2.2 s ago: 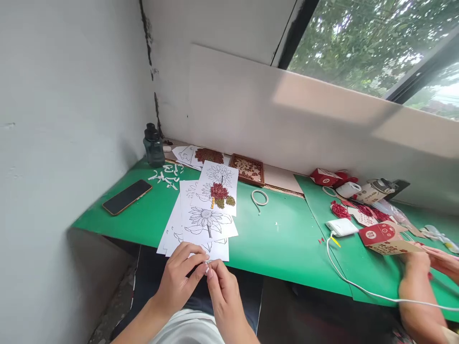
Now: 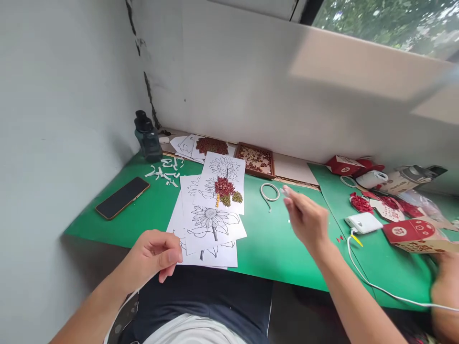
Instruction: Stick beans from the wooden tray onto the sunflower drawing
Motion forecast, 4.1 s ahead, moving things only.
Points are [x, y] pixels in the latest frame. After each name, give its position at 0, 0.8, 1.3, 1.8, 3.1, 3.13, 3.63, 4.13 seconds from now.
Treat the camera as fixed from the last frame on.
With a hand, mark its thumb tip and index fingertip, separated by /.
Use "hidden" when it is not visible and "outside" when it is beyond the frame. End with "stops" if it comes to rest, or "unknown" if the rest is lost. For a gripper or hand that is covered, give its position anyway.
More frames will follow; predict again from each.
long curled white tape strip: [285, 193] [255, 182] [258, 181] [255, 186] hidden hidden hidden [254, 170]
short white tape piece: [152, 278] [204, 238] [198, 246] [200, 230] [229, 169] [229, 169] [233, 172] [215, 143]
left hand: [178, 251]/[173, 265] [203, 231]/[216, 231] [200, 242]/[208, 231] [203, 225]/[211, 210] [232, 168]/[237, 166] [232, 168]/[235, 168] [234, 171]/[227, 176] [216, 146]/[214, 145]
right hand: [292, 198]/[286, 186] [259, 182]/[251, 183] [259, 177]/[260, 178] [251, 180]/[244, 182] [238, 172]/[234, 175] [237, 172]/[234, 176] [232, 175]/[232, 179] unknown

